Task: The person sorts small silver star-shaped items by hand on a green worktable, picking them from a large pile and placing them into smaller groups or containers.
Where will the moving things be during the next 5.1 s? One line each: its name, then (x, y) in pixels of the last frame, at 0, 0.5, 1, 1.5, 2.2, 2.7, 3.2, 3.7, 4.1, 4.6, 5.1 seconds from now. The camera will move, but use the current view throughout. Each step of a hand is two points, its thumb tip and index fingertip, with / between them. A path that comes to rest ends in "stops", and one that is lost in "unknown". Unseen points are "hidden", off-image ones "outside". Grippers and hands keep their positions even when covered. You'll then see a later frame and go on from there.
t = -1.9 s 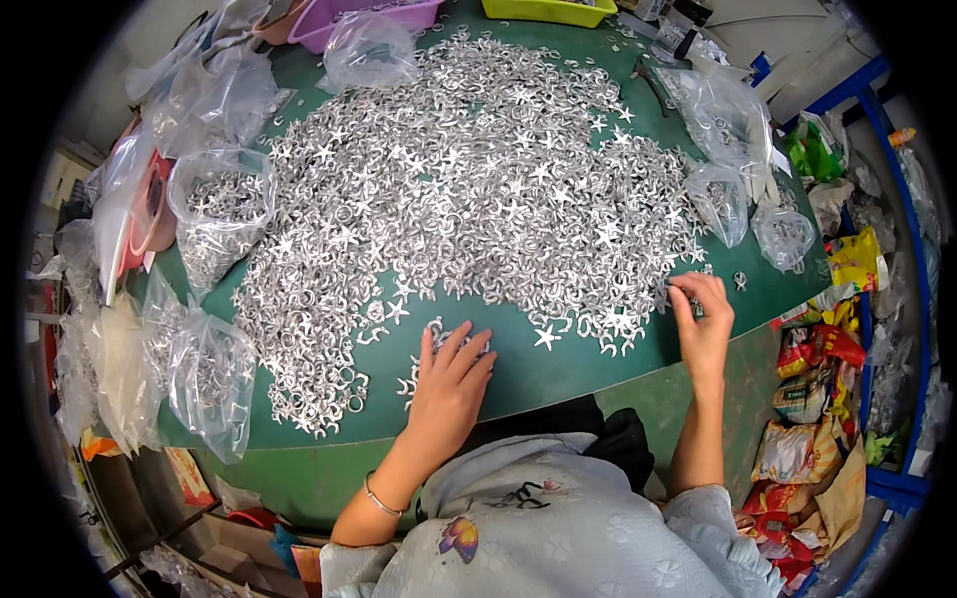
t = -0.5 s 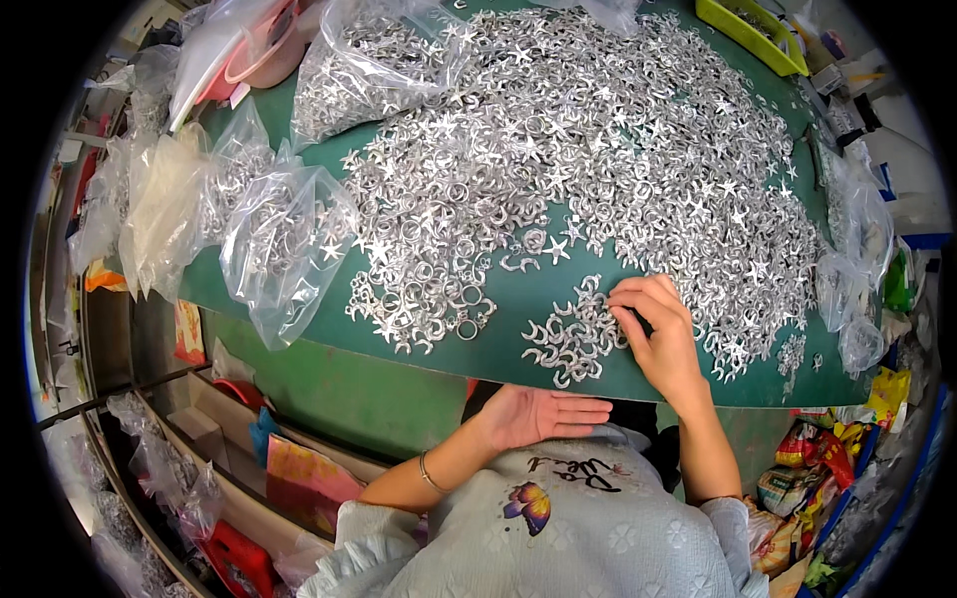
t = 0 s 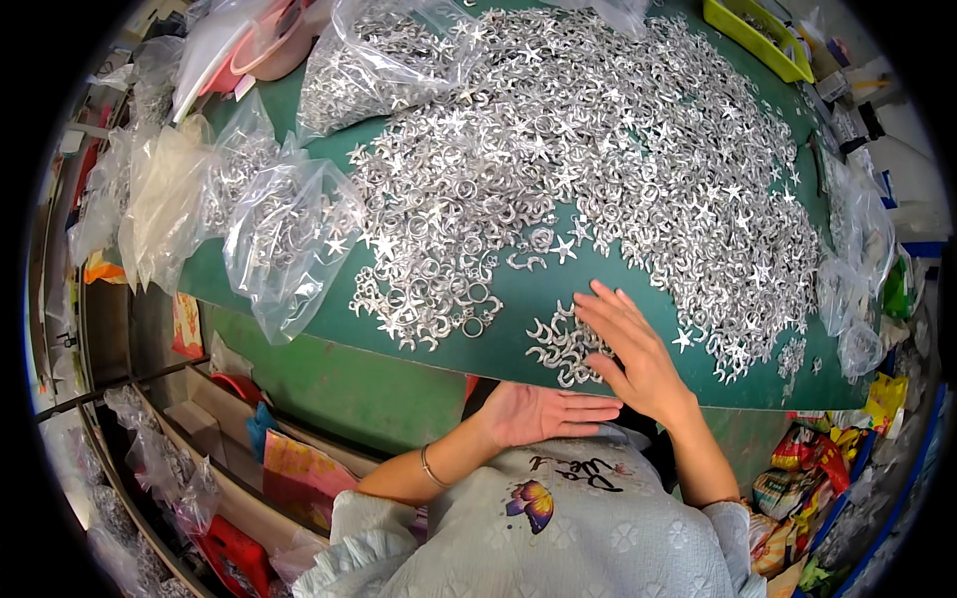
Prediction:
first bunch of silver crescent pieces: (568, 344) (561, 366) (552, 385) (538, 392) (466, 397) (208, 195) hidden hidden hidden hidden hidden
left hand: (537, 342)/(605, 372) (546, 343)/(601, 349) (545, 347)/(592, 357) (543, 357)/(575, 367) (441, 385)/(458, 373) (173, 205)/(186, 189) (413, 234)/(416, 185) (541, 285)/(555, 243) (544, 348)/(570, 319) (502, 284)/(513, 253) (547, 329)/(557, 303)
right hand: (589, 358)/(578, 312) (581, 424)/(582, 371) (556, 408)/(548, 359) (555, 446)/(533, 404) (599, 381)/(584, 368) (625, 343)/(612, 334) (576, 259)/(586, 204) (596, 324)/(596, 276) (634, 306)/(635, 281) (626, 323)/(628, 308) (633, 332)/(634, 307)

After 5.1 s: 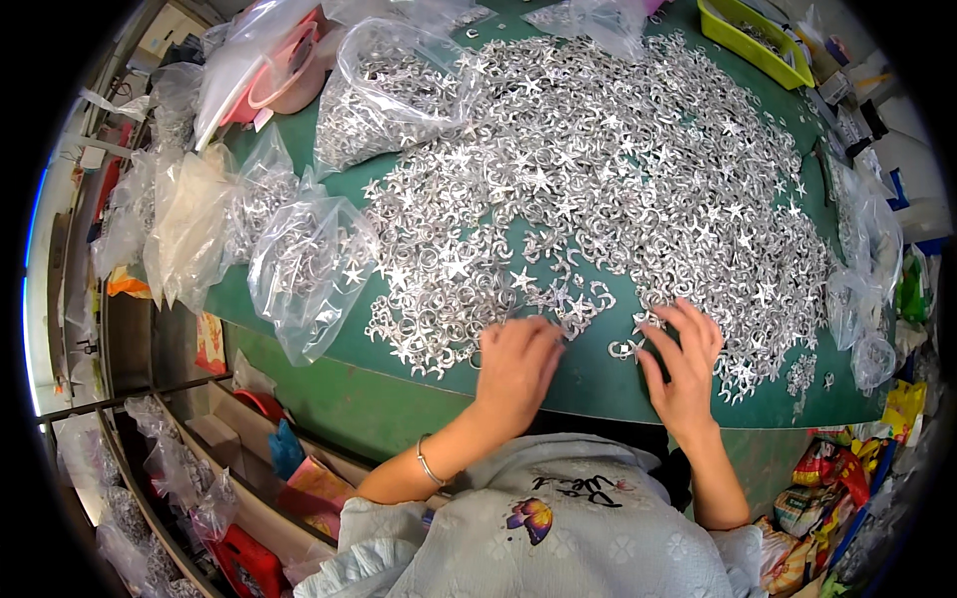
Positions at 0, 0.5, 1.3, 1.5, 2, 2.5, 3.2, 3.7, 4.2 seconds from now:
left hand: (554, 353)/(563, 328) (524, 322)/(531, 283) (551, 352)/(573, 325) (528, 317)/(545, 290) (572, 377)/(595, 346) (548, 294)/(558, 272) (554, 360)/(581, 325) (546, 333)/(561, 291) (555, 311)/(579, 264)
right hand: (639, 355)/(639, 330) (655, 334)/(643, 303) (598, 400)/(597, 347) (595, 388)/(606, 328) (600, 331)/(619, 279) (595, 318)/(608, 269) (604, 337)/(609, 294) (639, 305)/(633, 270) (623, 275)/(627, 252)

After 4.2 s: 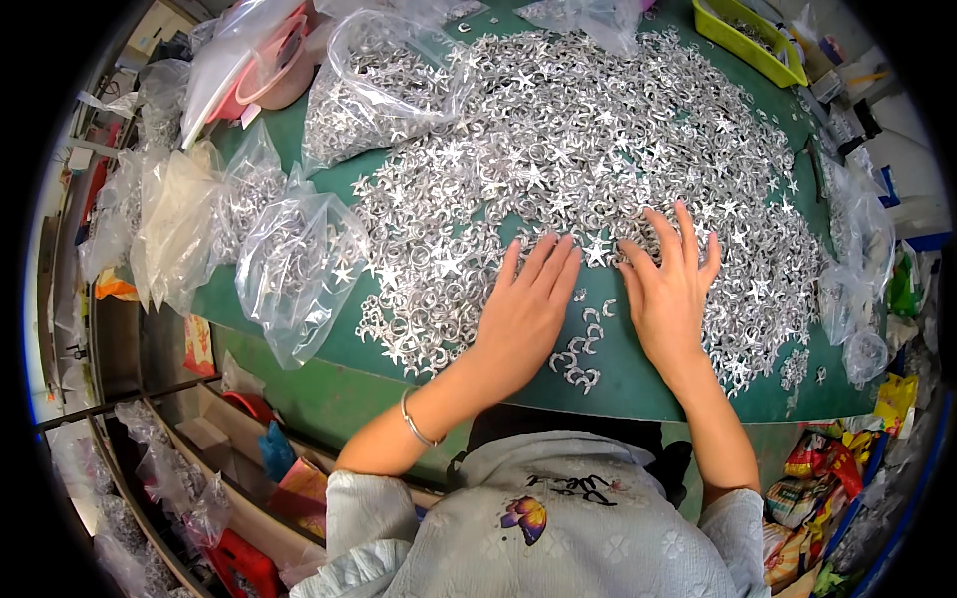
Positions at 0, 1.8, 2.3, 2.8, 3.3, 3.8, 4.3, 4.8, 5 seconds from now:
left hand: (549, 309)/(574, 261) (574, 377)/(617, 337) (576, 375)/(597, 338) (563, 362)/(603, 326) (536, 317)/(565, 275) (545, 389)/(582, 344) (540, 302)/(568, 260) (533, 332)/(543, 299) (526, 302)/(534, 266)
right hand: (617, 272)/(621, 249) (642, 345)/(638, 321) (622, 320)/(624, 284) (633, 308)/(632, 280) (629, 321)/(606, 298) (646, 350)/(613, 322) (601, 265)/(602, 229) (616, 280)/(612, 258) (606, 275)/(598, 248)

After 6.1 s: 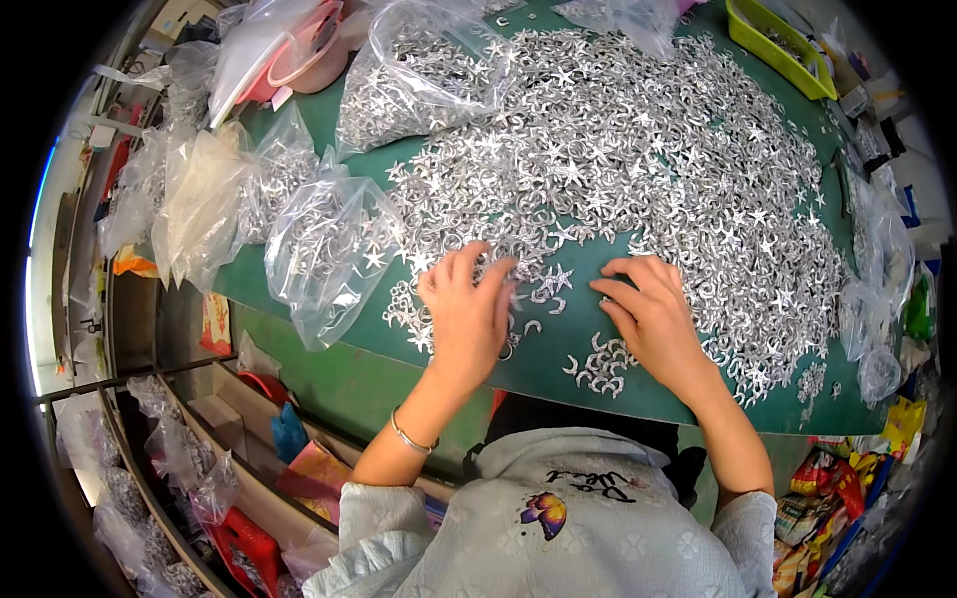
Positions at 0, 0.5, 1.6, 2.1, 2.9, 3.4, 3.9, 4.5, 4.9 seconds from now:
second bunch of silver crescent pieces: (601, 365) (601, 365) (601, 365) (601, 365) (601, 365) (575, 388) (570, 416) (562, 416) (547, 425)
left hand: (506, 288)/(511, 263) (501, 298)/(502, 274) (531, 333)/(527, 299) (528, 322)/(526, 305) (575, 426)/(591, 404) (553, 356)/(608, 375) (584, 391)/(596, 403) (568, 394)/(592, 399) (562, 402)/(579, 408)
right hand: (607, 307)/(598, 286) (621, 290)/(619, 282) (651, 352)/(652, 335) (648, 336)/(649, 317) (633, 377)/(633, 344) (582, 432)/(561, 380) (566, 372)/(551, 337) (563, 403)/(557, 343) (544, 384)/(547, 314)

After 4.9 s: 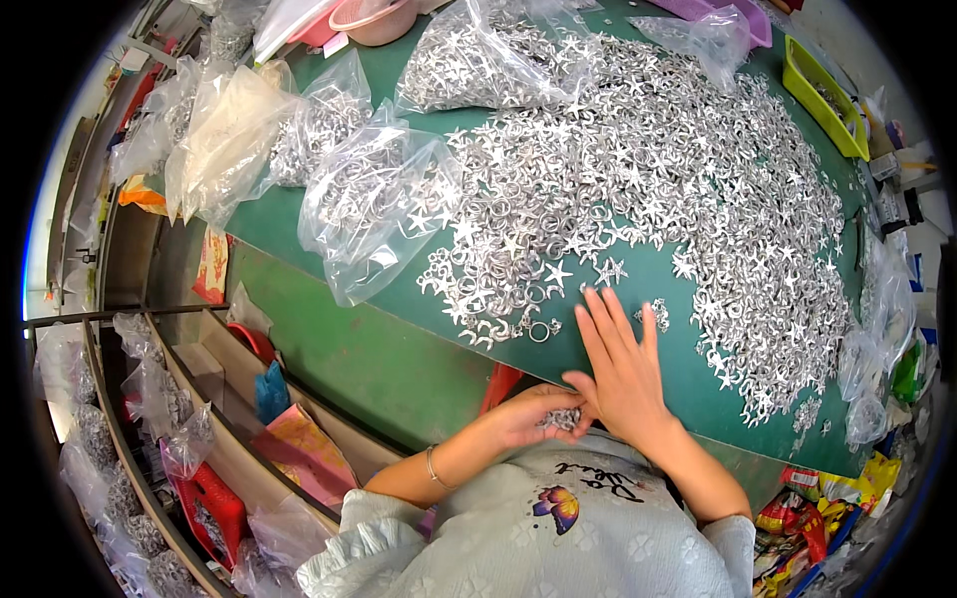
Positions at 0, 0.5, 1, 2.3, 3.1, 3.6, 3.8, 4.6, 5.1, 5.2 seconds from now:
second bunch of silver crescent pieces: (561, 419) (564, 407) (278, 228) hidden hidden hidden hidden hidden hidden hidden
left hand: (576, 399)/(591, 407) (577, 381)/(595, 388) (258, 196)/(272, 187) (520, 338)/(526, 318) (508, 355)/(487, 327) (468, 316)/(459, 293) (462, 296)/(459, 277) (547, 349)/(556, 332) (537, 344)/(539, 328) (529, 341)/(530, 321)
right hand: (566, 377)/(584, 308) (586, 463)/(575, 422) (634, 389)/(626, 376) (568, 362)/(560, 330) (553, 334)/(534, 303) (560, 302)/(556, 282) (561, 299)/(560, 285) (577, 344)/(574, 331) (575, 376)/(570, 335) (566, 393)/(559, 346)

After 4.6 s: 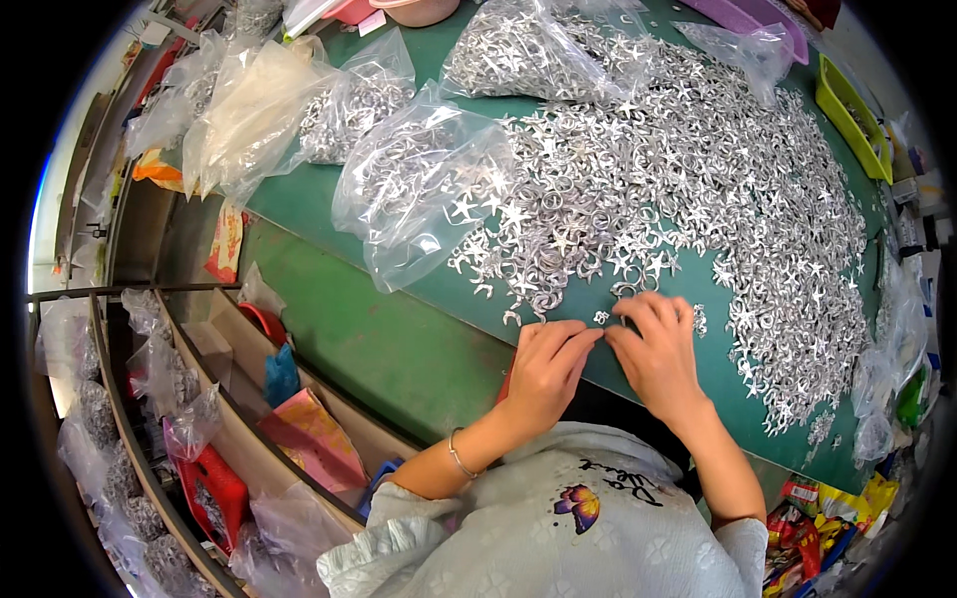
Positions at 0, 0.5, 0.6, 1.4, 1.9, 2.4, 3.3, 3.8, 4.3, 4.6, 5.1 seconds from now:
left hand: (584, 347)/(596, 331) (574, 342)/(580, 326) (566, 338)/(570, 318) (538, 323)/(540, 308) (517, 315)/(517, 298) (512, 303)/(513, 291) (603, 319)/(620, 290) (547, 270)/(568, 250) (572, 278)/(578, 256) (592, 315)/(605, 299) (603, 340)/(621, 314)
right hand: (614, 343)/(613, 331) (609, 376)/(609, 334) (599, 393)/(596, 345) (584, 343)/(589, 289) (601, 328)/(593, 305) (611, 371)/(607, 341) (639, 311)/(648, 260) (585, 325)/(585, 278) (660, 237)/(666, 225) (627, 262)/(634, 253) (657, 358)/(656, 335)

